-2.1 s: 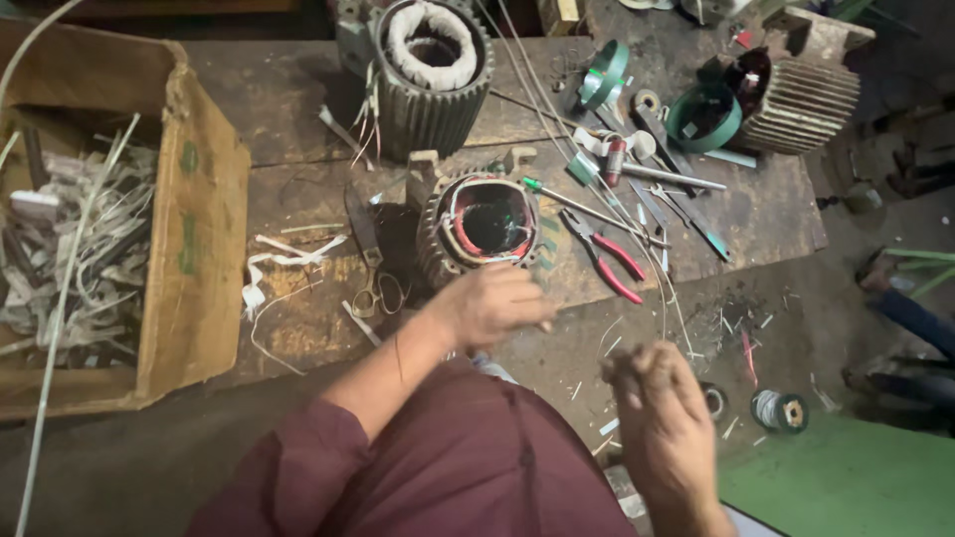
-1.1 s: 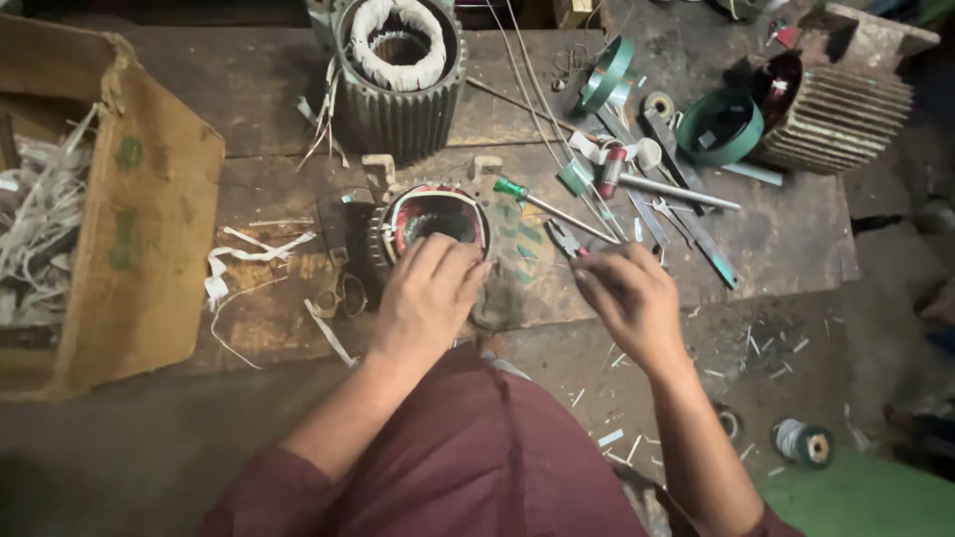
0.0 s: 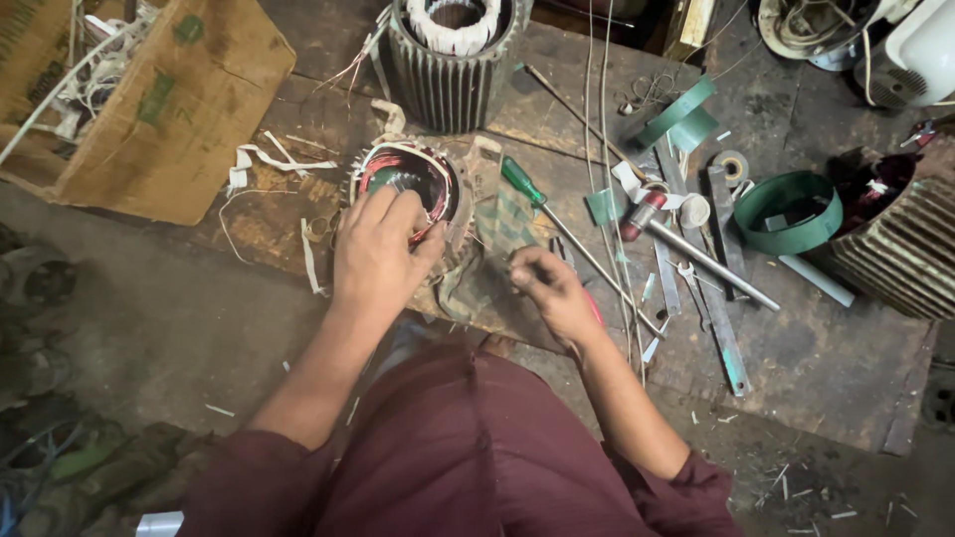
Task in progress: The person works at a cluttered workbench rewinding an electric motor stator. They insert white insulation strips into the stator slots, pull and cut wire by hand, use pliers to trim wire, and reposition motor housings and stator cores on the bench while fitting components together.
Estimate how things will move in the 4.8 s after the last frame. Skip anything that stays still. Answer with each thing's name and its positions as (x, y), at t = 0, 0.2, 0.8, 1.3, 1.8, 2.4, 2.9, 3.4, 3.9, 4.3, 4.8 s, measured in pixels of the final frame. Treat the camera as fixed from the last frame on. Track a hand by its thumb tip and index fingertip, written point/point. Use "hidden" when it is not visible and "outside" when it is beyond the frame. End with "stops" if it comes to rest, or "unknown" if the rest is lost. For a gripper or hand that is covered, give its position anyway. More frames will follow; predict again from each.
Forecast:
thin copper wire: (475, 257) hidden hidden hidden (507, 144) (473, 124) (458, 113) (430, 119) (414, 132) (413, 146) (401, 124)
left hand: (440, 230)/(416, 228) (437, 241)/(417, 232) (437, 136)/(425, 125) (444, 141)/(430, 132) (466, 144)/(459, 136) (449, 119)/(457, 107) (442, 102)/(454, 116) (394, 115)/(407, 107) (366, 119)/(402, 139) (411, 162)/(402, 174) (374, 124)/(363, 109)
right hand: (509, 271)/(508, 265) (511, 314)/(508, 309) (510, 250)/(508, 233) (487, 143)/(478, 122) (553, 120)/(549, 131) (488, 131)/(487, 126) (471, 123)/(474, 104) (452, 127)/(448, 119) (439, 142)/(436, 129) (430, 158)/(424, 137) (431, 145)/(428, 127)

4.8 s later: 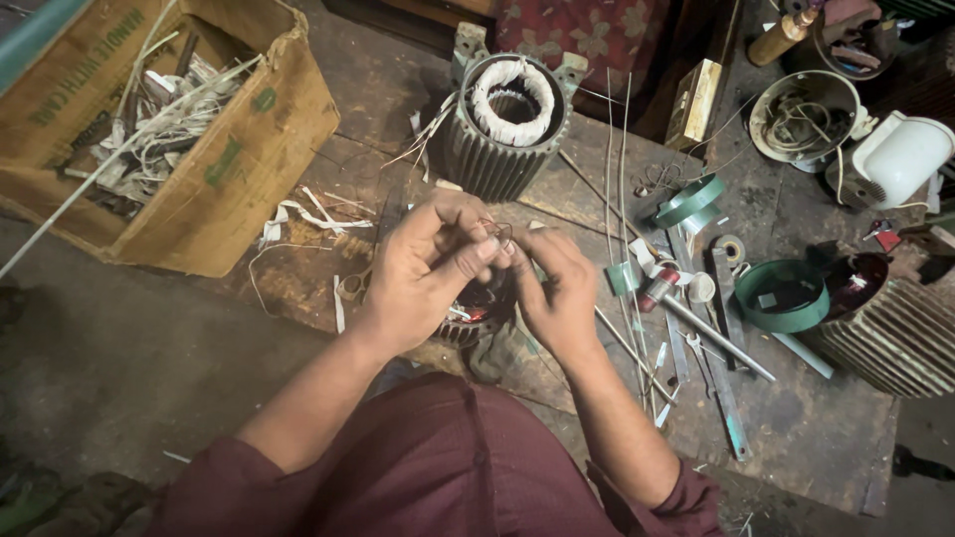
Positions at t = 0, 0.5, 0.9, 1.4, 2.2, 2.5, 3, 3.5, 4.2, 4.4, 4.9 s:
thin copper wire: (500, 236) (496, 251) (502, 251) (480, 263) (455, 279) (454, 278) (463, 293) (466, 303) (484, 327) (499, 324) (496, 310)
left hand: (491, 244)/(482, 231) (467, 282)/(475, 243) (490, 274)/(474, 236) (393, 260)/(409, 219) (362, 298)/(365, 262) (402, 334)/(372, 281) (423, 362)/(398, 290) (402, 327)/(415, 307) (460, 312)/(456, 312) (480, 317)/(471, 300) (477, 321)/(480, 298)
right hand: (513, 247)/(512, 232) (520, 241)/(513, 234) (516, 245)/(512, 237) (511, 249)/(509, 242) (498, 252)/(497, 242) (495, 250)/(493, 241) (498, 255)/(496, 249) (499, 255)/(498, 249) (495, 345)/(509, 335) (513, 324)/(518, 325) (517, 355)/(523, 355)

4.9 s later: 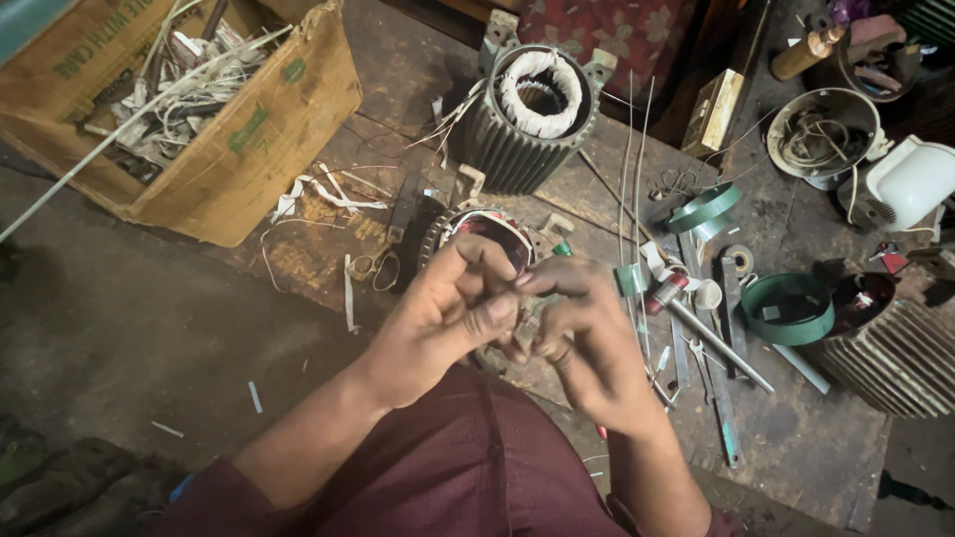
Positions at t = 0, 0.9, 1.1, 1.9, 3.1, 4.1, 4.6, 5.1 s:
thin copper wire: (521, 294) (521, 304) (521, 310) (506, 313) (512, 307) (522, 301) (512, 302) (516, 306)
left hand: (503, 303)/(506, 281) (506, 287)/(502, 281) (507, 304)/(512, 292) (500, 290)/(501, 307) (496, 310)/(496, 297) (510, 297)/(504, 285) (489, 295)/(501, 301) (502, 314)/(500, 308)
right hand: (537, 341)/(544, 340) (529, 336)/(535, 319) (532, 358)/(529, 354) (522, 325)/(524, 313) (526, 309)/(533, 303) (507, 315)/(538, 278) (517, 324)/(523, 300) (569, 385)/(547, 365)

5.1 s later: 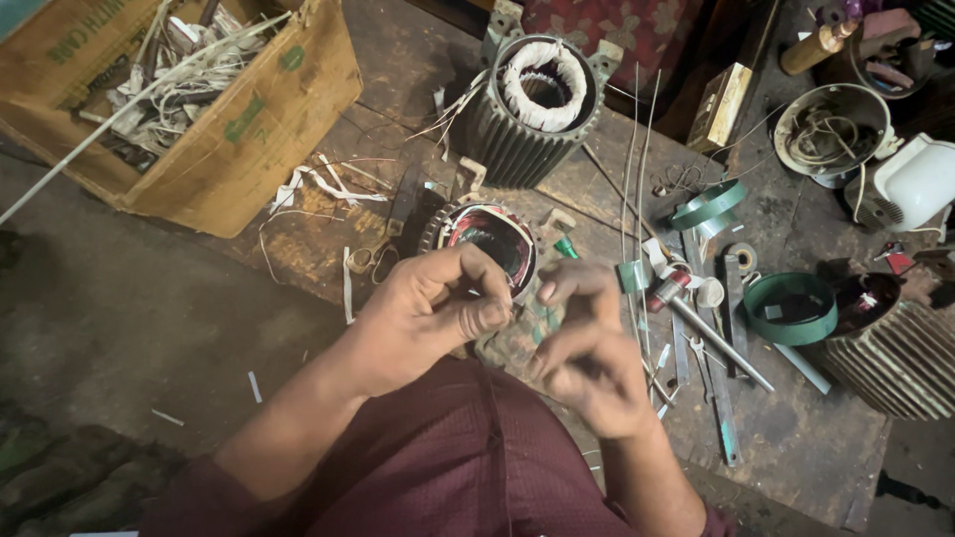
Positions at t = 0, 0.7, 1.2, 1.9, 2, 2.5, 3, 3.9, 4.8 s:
thin copper wire: (515, 306) (486, 280) (607, 269) (572, 280) (559, 294) (541, 315) (580, 310) (675, 298) (504, 295)
long white insulation sleeve: (621, 233) (621, 233) (621, 233) (621, 233) (621, 233) (621, 233) (621, 233) (697, 423) (604, 434)
left hand: (501, 313)/(498, 307) (438, 376)/(414, 315) (551, 270)/(565, 236) (544, 271)/(549, 255) (540, 275)/(545, 253) (527, 296)/(554, 273) (422, 379)/(428, 364) (741, 460)/(787, 424) (536, 435)/(555, 421)
right hand: (567, 388)/(545, 366) (549, 234)/(546, 229) (754, 295)/(715, 298) (610, 318)/(608, 307) (604, 336)/(603, 328) (551, 366)/(550, 354) (639, 342)/(643, 337) (759, 475)/(752, 449) (840, 536)/(854, 507)

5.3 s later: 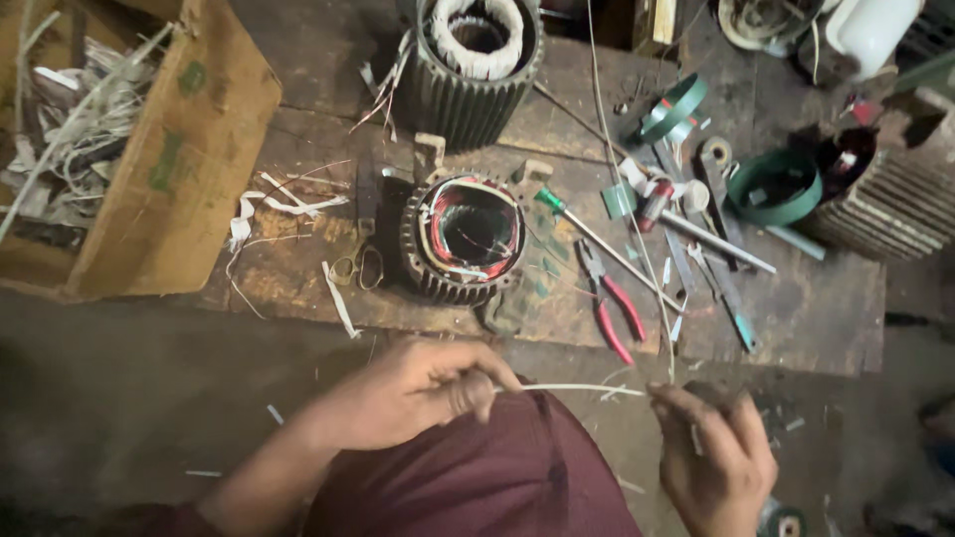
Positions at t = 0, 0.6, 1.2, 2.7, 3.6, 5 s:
long white insulation sleeve: (582, 388) (541, 312) (545, 299) (673, 226) (676, 224) (742, 176)
flat gray cutting blade: (680, 264) (680, 264) (680, 264) (692, 326) (652, 299) hidden
left hand: (490, 396)/(514, 388) (455, 299)/(456, 287) (485, 335)/(491, 300) (649, 259)/(644, 252) (627, 281)/(617, 269) (678, 282)/(674, 271)
right hand: (666, 407)/(669, 396) (609, 358)/(618, 345) (598, 346)/(618, 338) (704, 264)/(714, 248) (654, 314)/(657, 289) (667, 312)/(668, 280)

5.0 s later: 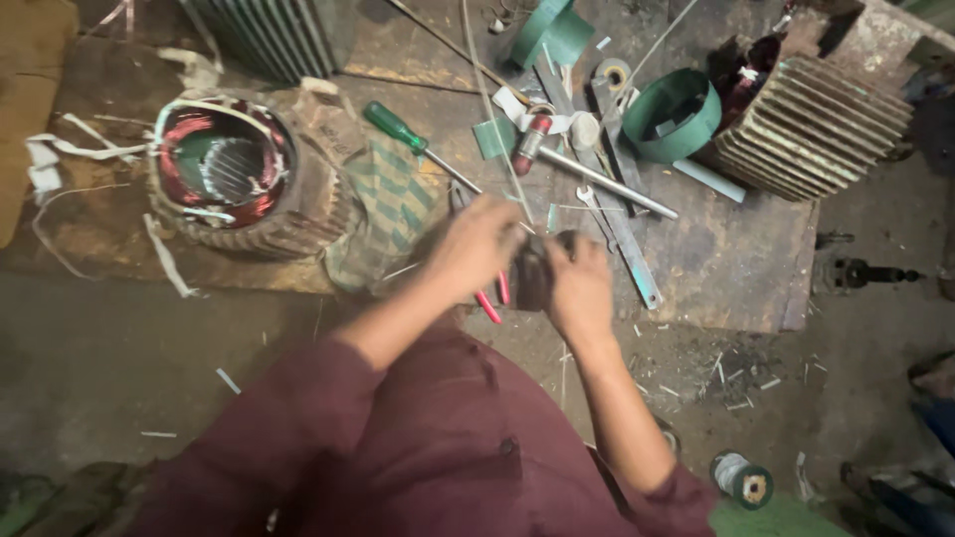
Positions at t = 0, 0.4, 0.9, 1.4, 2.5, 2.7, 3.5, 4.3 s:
thin copper wire: hidden hidden hidden (403, 318) (450, 321) (448, 323) (444, 337) hidden
short white insulation sleeve piece: (403, 270) (609, 221) (742, 261) (906, 357) outside outside outside (635, 365)
left hand: (528, 226)/(528, 214) (496, 369)/(542, 366) (316, 294)/(316, 280) (583, 408)/(553, 397) (614, 418)/(704, 390) (610, 415)/(684, 388) (603, 432)/(672, 418) (504, 356)/(504, 337)
right hand: (540, 263)/(540, 227) (602, 326)/(580, 333) (677, 315)/(643, 323) (719, 367)/(715, 361) (749, 414)/(773, 389) (731, 415)/(754, 398) (741, 425)/(764, 406) (565, 372)/(574, 359)

